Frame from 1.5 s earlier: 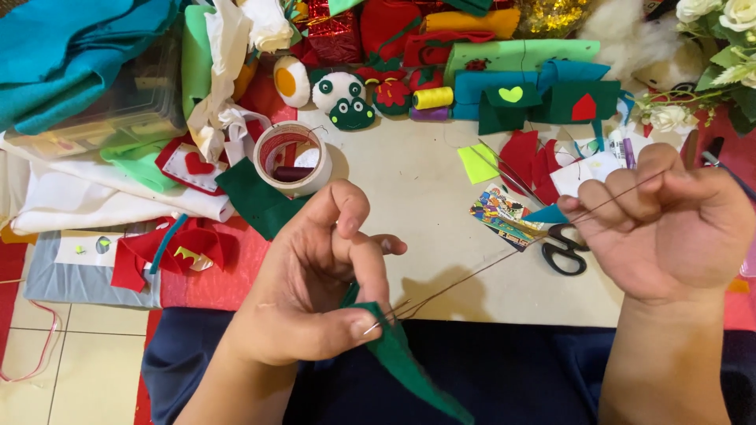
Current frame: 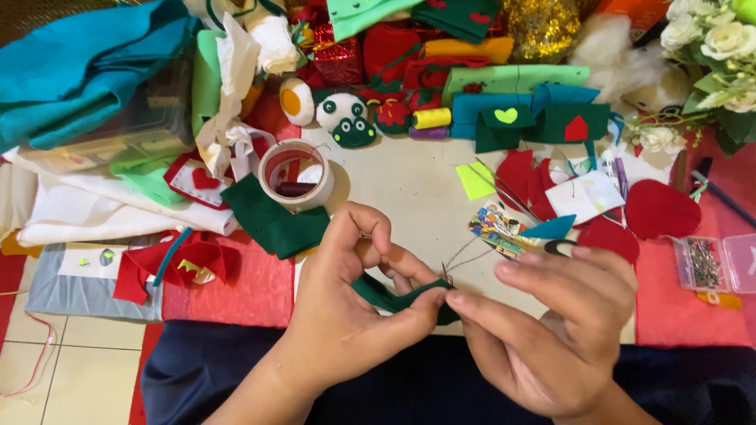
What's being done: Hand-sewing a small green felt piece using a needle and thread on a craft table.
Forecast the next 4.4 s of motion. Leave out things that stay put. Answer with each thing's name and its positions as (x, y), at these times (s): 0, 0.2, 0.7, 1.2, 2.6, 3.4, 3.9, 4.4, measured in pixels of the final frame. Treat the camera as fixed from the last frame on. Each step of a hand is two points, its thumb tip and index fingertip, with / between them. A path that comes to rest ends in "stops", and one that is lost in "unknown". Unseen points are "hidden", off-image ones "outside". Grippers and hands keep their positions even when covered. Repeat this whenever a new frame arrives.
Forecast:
dark green felt piece: (404, 299) (406, 296) (401, 255) (405, 257) (427, 292) (447, 334) (485, 357) (480, 358)
sewing needle with dark thread: (445, 274) (450, 274) (725, 270) hidden hidden (485, 320) (502, 300) (489, 326)
left hand: (439, 291)/(381, 258) (444, 291)/(387, 256) (407, 251)/(337, 243) (404, 257)/(330, 254) (423, 295)/(348, 311) (461, 341)/(390, 298) (472, 351)/(410, 291) (462, 342)/(412, 287)
right hand: (462, 302)/(455, 297) (473, 303)/(460, 300) (733, 325)/(721, 311) (646, 265)/(689, 238) (743, 261)/(745, 272) (501, 301)/(505, 287) (521, 281)/(516, 263) (529, 309)/(503, 311)

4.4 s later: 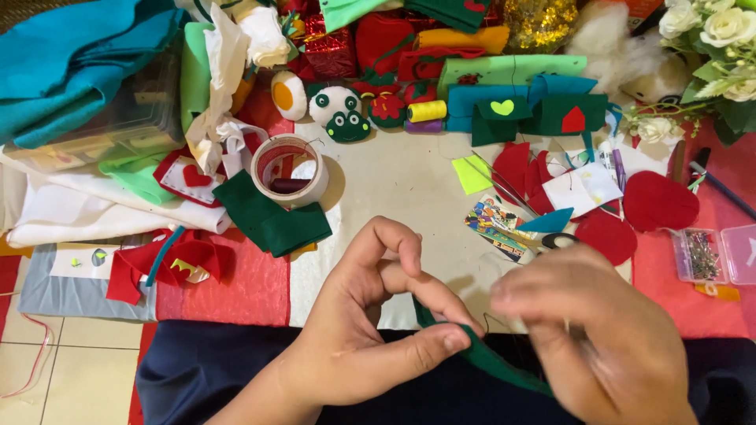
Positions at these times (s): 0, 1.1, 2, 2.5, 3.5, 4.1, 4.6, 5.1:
dark green felt piece: (482, 354) (478, 374) (482, 373) (481, 370) (470, 384) (474, 388) (467, 392) (462, 383)
sewing needle with dark thread: (490, 321) (483, 333) (474, 331) (480, 324) (464, 360) (473, 359) (478, 366) (462, 360)
left hand: (463, 338)/(411, 282) (461, 355)/(412, 284) (465, 347)/(417, 280) (464, 344)/(410, 282) (454, 367)/(403, 295) (464, 364)/(412, 291) (471, 374)/(419, 297) (458, 363)/(407, 290)
right hand: (531, 303)/(504, 305) (507, 328)/(488, 325) (487, 329)/(487, 321) (485, 317)/(492, 296) (490, 354)/(497, 310) (487, 338)/(496, 341) (493, 344)/(507, 351) (503, 324)/(452, 305)

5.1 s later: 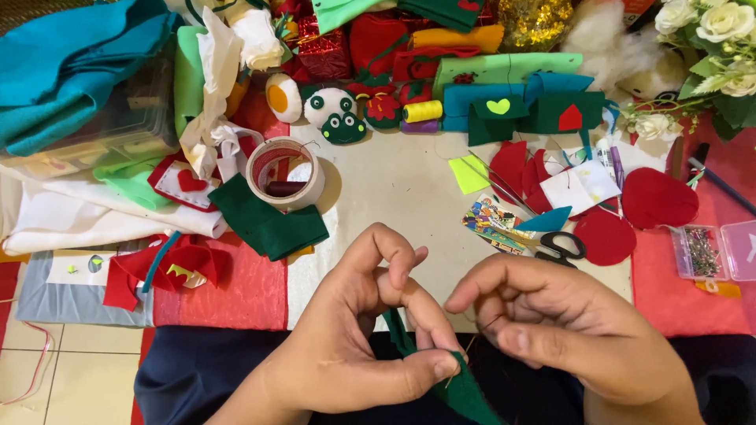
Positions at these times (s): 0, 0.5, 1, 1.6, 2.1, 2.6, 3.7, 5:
dark green felt piece: (458, 387) (443, 328) (440, 324) (448, 389) (437, 364) (438, 340) (448, 376) (437, 382)
sewing needle with dark thread: (458, 364) (460, 321) (431, 302) (456, 367) (434, 329) (448, 300) (557, 299) (565, 299)
left hand: (454, 367)/(401, 293) (449, 327)/(385, 284) (435, 313)/(372, 273) (446, 369)/(404, 310) (426, 334)/(379, 268) (438, 318)/(389, 281) (435, 344)/(378, 296) (427, 351)/(377, 293)
right hand: (500, 326)/(448, 307) (508, 343)/(505, 332) (448, 360)/(462, 348) (509, 290)/(507, 282) (478, 228)/(463, 210) (470, 325)/(456, 320) (685, 278)/(639, 223) (615, 280)/(606, 269)

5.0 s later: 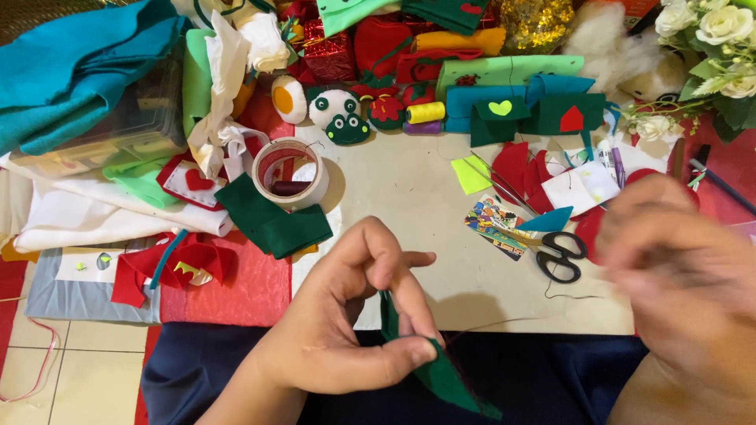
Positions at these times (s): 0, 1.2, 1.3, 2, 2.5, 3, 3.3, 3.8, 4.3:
dark green felt piece: (441, 375) (350, 363) (354, 364) (380, 357) (395, 359) (403, 357) (407, 355) (421, 354) (433, 356)
sewing needle with dark thread: (567, 297) (489, 286) (462, 295) (483, 291) (576, 279) (493, 291) (433, 319) (445, 323) (494, 307)
left hand: (431, 346)/(382, 290) (336, 317)/(311, 259) (345, 319)/(317, 260) (368, 323)/(335, 258) (402, 326)/(366, 265) (404, 330)/(371, 271) (405, 325)/(366, 269) (417, 331)/(381, 273) (433, 335)/(395, 278)
right hand: (616, 279)/(607, 269) (533, 315)/(506, 251) (491, 306)/(466, 240) (546, 272)/(542, 281) outside (628, 210)/(642, 190) (452, 326)/(435, 269) (466, 317)/(461, 308) (523, 296)/(523, 282)

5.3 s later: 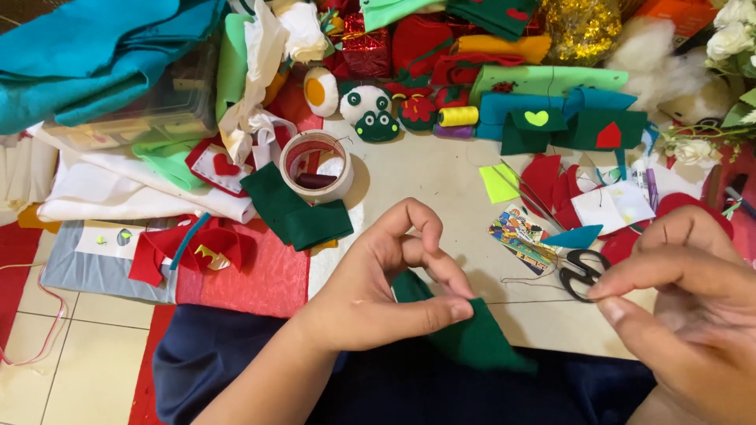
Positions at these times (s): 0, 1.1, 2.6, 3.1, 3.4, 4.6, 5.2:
dark green felt piece: (470, 338) (480, 378) (481, 383) stops
sewing needle with dark thread: (549, 295) (505, 346) (489, 328) (500, 337) (499, 340) (504, 350) (506, 350)
left hand: (466, 308)/(430, 257) (478, 357)/(442, 283) (487, 357)/(432, 279) (483, 356)/(432, 279) (485, 357)/(433, 279) (492, 373)/(425, 295) (488, 371)/(428, 289)
right hand: (605, 300)/(601, 277) (522, 333)/(512, 331) (498, 335)/(499, 329) (504, 322)/(507, 320) (501, 328)/(504, 323) (504, 323)/(508, 325) (511, 325)/(516, 324)

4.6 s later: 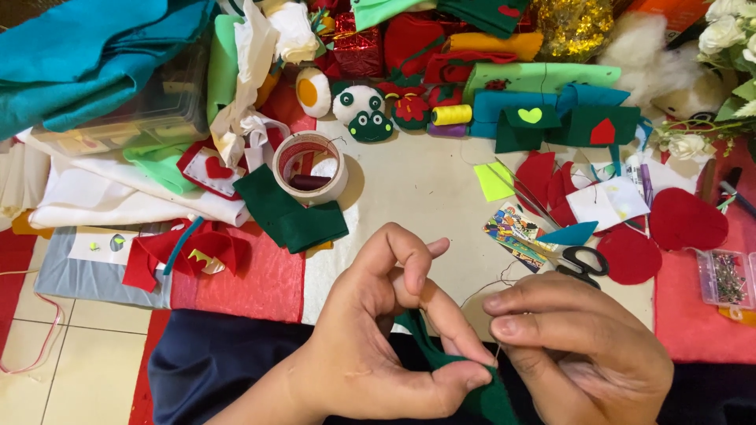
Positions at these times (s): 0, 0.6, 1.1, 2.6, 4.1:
dark green felt piece: (478, 390) (477, 390) (480, 389) (482, 377) (466, 348)
sewing needle with dark thread: (497, 351) (500, 350) (497, 349) (494, 338) (467, 322)
left hand: (484, 376)/(416, 298) (481, 373)/(418, 291) (480, 370)/(413, 290) (478, 361)/(414, 283) (461, 331)/(398, 277)
right hand: (497, 324)/(502, 325) (504, 325)/(509, 324) (504, 327)/(507, 322) (498, 322)/(501, 314) (514, 299)/(500, 301)

